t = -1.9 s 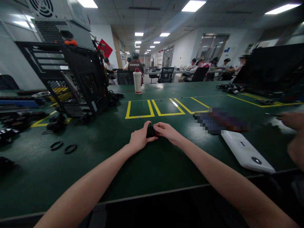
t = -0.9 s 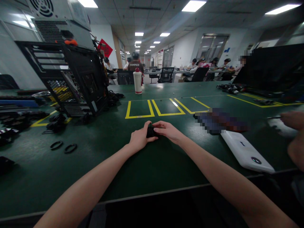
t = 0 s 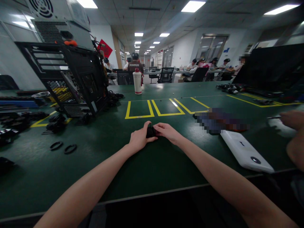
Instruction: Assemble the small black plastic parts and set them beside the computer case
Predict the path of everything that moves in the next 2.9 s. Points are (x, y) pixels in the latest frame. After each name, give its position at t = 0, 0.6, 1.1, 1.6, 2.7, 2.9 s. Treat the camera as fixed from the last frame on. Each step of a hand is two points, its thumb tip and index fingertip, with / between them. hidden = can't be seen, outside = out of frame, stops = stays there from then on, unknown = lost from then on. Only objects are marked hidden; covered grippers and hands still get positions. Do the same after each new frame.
small black plastic assembly: (151, 131) (151, 131) (151, 131) (153, 133) (159, 133) (153, 142)
left hand: (156, 138)/(151, 123) (157, 138)/(151, 123) (156, 138)/(150, 123) (158, 139)/(151, 122) (163, 139)/(161, 132) (157, 147)/(157, 141)
right hand: (154, 127)/(152, 128) (154, 131)/(152, 126) (154, 127)/(153, 126) (162, 128)/(159, 123) (161, 133)/(157, 127) (161, 131)/(158, 127)

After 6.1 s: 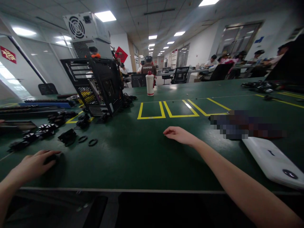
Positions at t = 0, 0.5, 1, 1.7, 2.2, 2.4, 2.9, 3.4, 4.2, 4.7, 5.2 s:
small black plastic assembly: (52, 158) (148, 134) (158, 133) stops
left hand: (56, 156)/(62, 152) (152, 142)/(152, 127) (161, 142)/(161, 127) (161, 141)/(161, 126) stops
right hand: (167, 136)/(164, 133) (166, 134)/(164, 133) (160, 129)/(160, 133) (160, 134)/(159, 128) (161, 135)/(160, 130) (162, 131)/(161, 128) (161, 133)/(160, 130) (162, 136)/(160, 129) (162, 138)/(161, 130) (162, 130)/(161, 130) (162, 129)/(161, 130)

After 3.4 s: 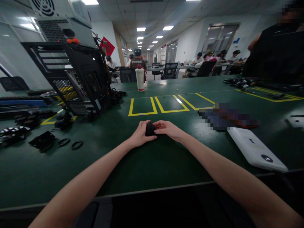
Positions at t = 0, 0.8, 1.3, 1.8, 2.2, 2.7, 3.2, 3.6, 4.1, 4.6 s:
right hand: (155, 133)/(153, 126) (156, 134)/(154, 126) (155, 127)/(153, 126) (155, 126)/(153, 126) (155, 127)/(154, 124) stops

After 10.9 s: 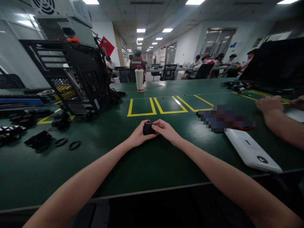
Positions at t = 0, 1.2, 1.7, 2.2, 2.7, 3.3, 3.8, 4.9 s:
right hand: (153, 127)/(152, 125) (155, 128)/(153, 124) (155, 133)/(154, 126) (154, 128)/(152, 125) (155, 128)/(153, 126) (155, 129)/(153, 126) (155, 131)/(153, 123) (155, 132)/(154, 126)

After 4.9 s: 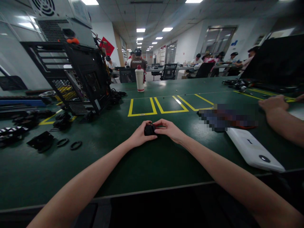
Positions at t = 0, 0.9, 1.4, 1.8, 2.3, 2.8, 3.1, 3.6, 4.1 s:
right hand: (156, 132)/(154, 126) (156, 132)/(154, 125) (155, 131)/(153, 126) (155, 128)/(153, 124) (155, 128)/(153, 124) (155, 127)/(153, 122) (154, 130)/(153, 126) (155, 126)/(152, 127) (154, 125)/(153, 128)

